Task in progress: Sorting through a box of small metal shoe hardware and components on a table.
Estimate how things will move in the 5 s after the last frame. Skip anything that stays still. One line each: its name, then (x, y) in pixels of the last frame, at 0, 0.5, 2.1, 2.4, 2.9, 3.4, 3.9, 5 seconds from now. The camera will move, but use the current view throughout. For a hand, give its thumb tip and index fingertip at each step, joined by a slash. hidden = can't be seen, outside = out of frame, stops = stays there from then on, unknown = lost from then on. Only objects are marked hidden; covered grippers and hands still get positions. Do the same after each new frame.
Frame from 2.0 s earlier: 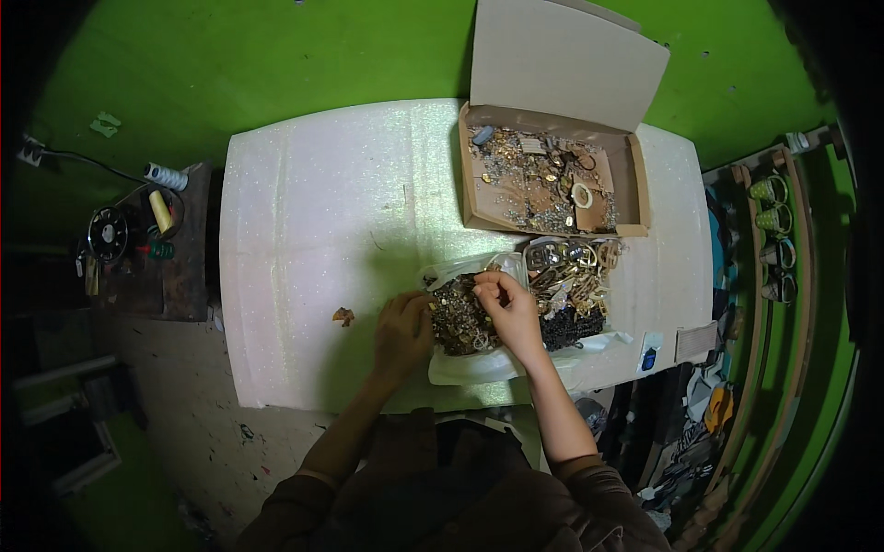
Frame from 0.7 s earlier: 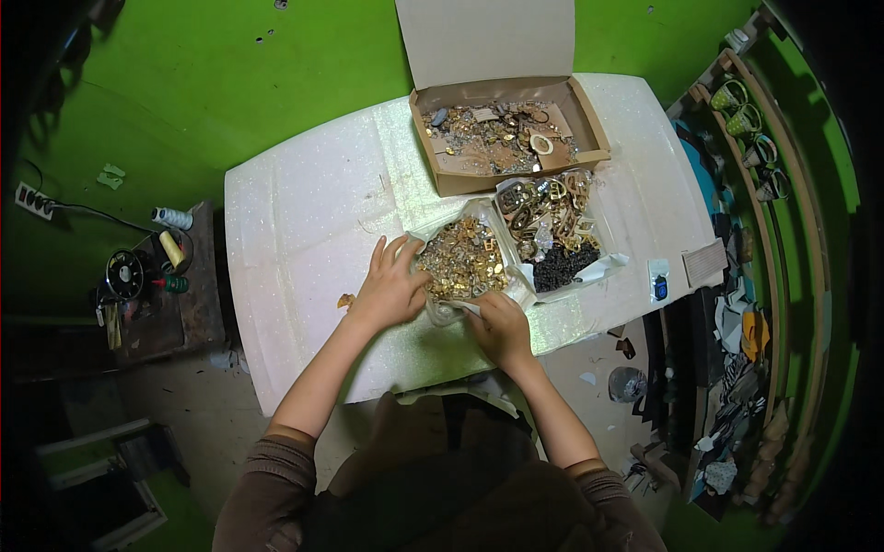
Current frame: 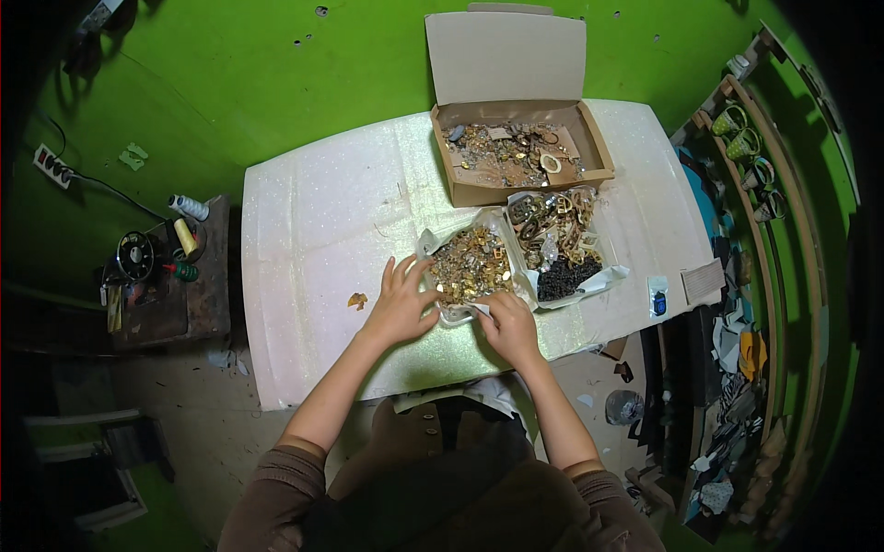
white-lined plastic tray of small gold hardware: (470, 266) (469, 272) (469, 283) (473, 286) (469, 284) (470, 281) (465, 265) (464, 246)
left hand: (436, 314)/(439, 297) (442, 330)/(448, 323) (437, 245)/(432, 232) (451, 273)/(454, 252) (442, 252)/(454, 233) (432, 247)/(446, 232) (429, 227)/(438, 219) (470, 300)/(477, 285)
right hand: (484, 313)/(483, 305) (475, 352)/(473, 332) (487, 236)/(490, 234) (491, 225)/(497, 223) (496, 249)/(495, 236) (496, 243)/(494, 237) (492, 222)/(490, 211) (528, 296)/(524, 285)

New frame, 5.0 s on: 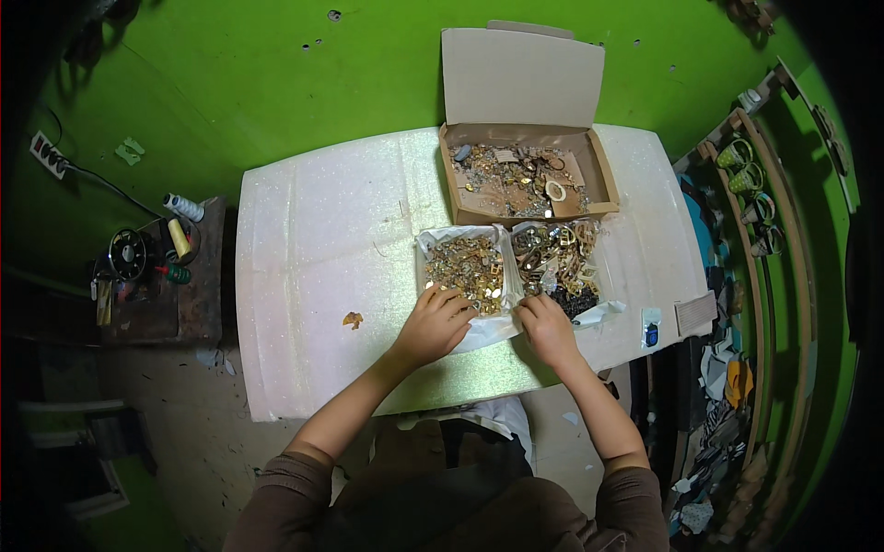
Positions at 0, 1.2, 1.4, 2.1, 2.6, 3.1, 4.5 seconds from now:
left hand: (467, 327)/(475, 312) (433, 323)/(440, 315) (437, 321)/(439, 317) (499, 294)/(503, 280) (524, 215)/(522, 205) (506, 180)/(500, 179) (503, 186)/(500, 186)
right hand: (525, 325)/(522, 314) (517, 312)/(518, 307) (519, 314)/(520, 310) (544, 303)/(537, 293) (567, 233)/(563, 227) (507, 171)/(495, 163) (553, 155)/(545, 150)

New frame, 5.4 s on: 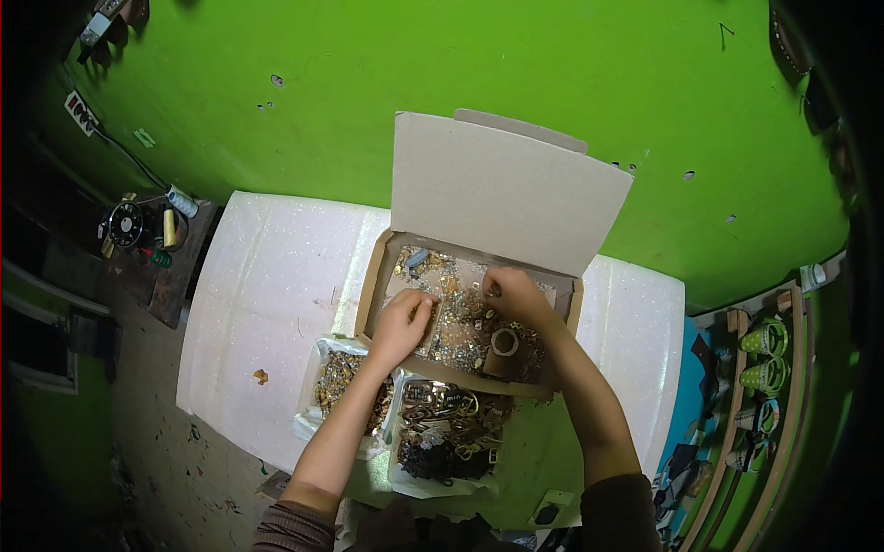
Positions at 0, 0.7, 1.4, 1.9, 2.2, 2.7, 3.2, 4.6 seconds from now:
handful of gold buckles and rings: hidden (401, 305) (413, 316) (431, 309) (413, 311) (410, 319) (411, 321) (406, 362)
left hand: (428, 302)/(434, 303) (393, 282)/(410, 276) (406, 294)/(422, 284) (421, 283)/(436, 272) (404, 284)/(417, 273) (398, 292)/(411, 281) (401, 294)/(416, 283) (393, 334)/(409, 326)
right hand: (492, 299)/(489, 288) (461, 310)/(453, 279) (465, 303)/(466, 295) (469, 291)/(455, 265) (470, 348)/(455, 309) (467, 352)/(449, 327) (467, 353)/(462, 349) (438, 343)/(421, 325)

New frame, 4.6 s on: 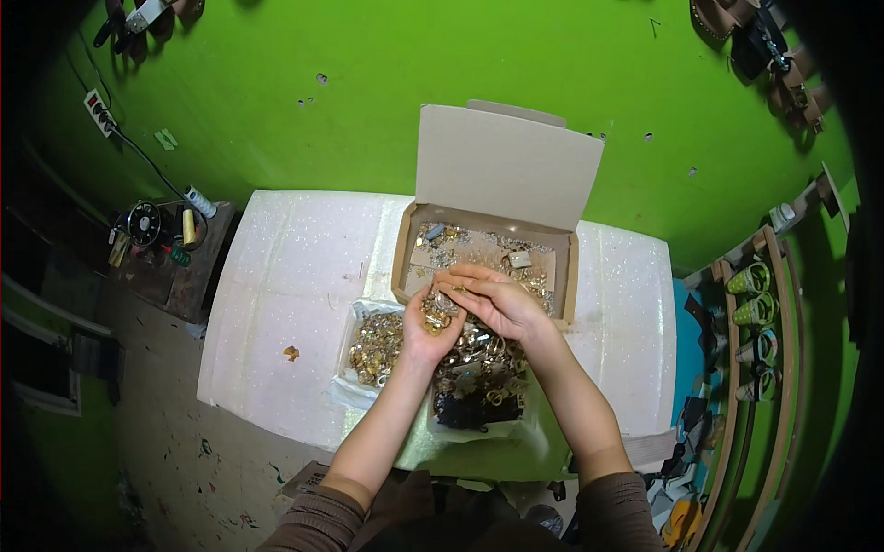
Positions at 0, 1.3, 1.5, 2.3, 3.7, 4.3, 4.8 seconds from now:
handful of gold buckles and rings: (438, 312) (357, 375) (349, 371) (354, 366) (362, 364) (366, 362) (350, 357)
small gold metal fitting: (460, 290) (406, 373) (407, 375) (419, 367) hidden hidden hidden
left hand: (425, 287)/(438, 280) (354, 354)/(364, 349) (347, 351)/(357, 345) (351, 344)/(361, 339) (358, 344)/(372, 335) (361, 343)/(376, 336) (349, 333)/(358, 326)
right hand: (469, 279)/(452, 269) (419, 381)/(412, 364) (417, 380)/(410, 363) (425, 379)/(421, 367) (371, 370)/(375, 357) (370, 364)/(372, 350) (418, 360)/(419, 354)

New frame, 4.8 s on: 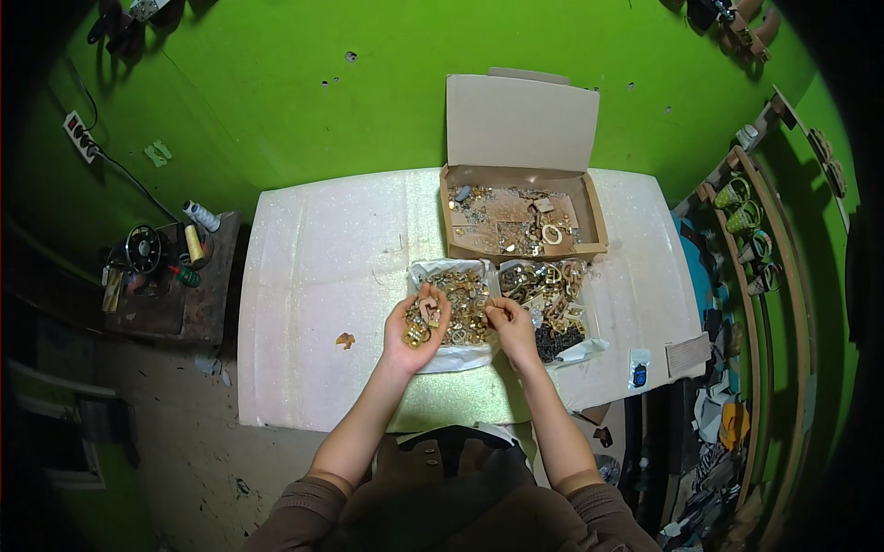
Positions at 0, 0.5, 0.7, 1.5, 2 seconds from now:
left hand: (415, 297)/(425, 287) (412, 278)/(425, 266) (412, 291)/(425, 277) (422, 301)/(434, 291) (444, 314)/(449, 291)
right hand: (484, 310)/(482, 305) (476, 303)/(474, 297) (478, 300)/(476, 293) (474, 303)/(472, 288) (454, 308)/(452, 297)

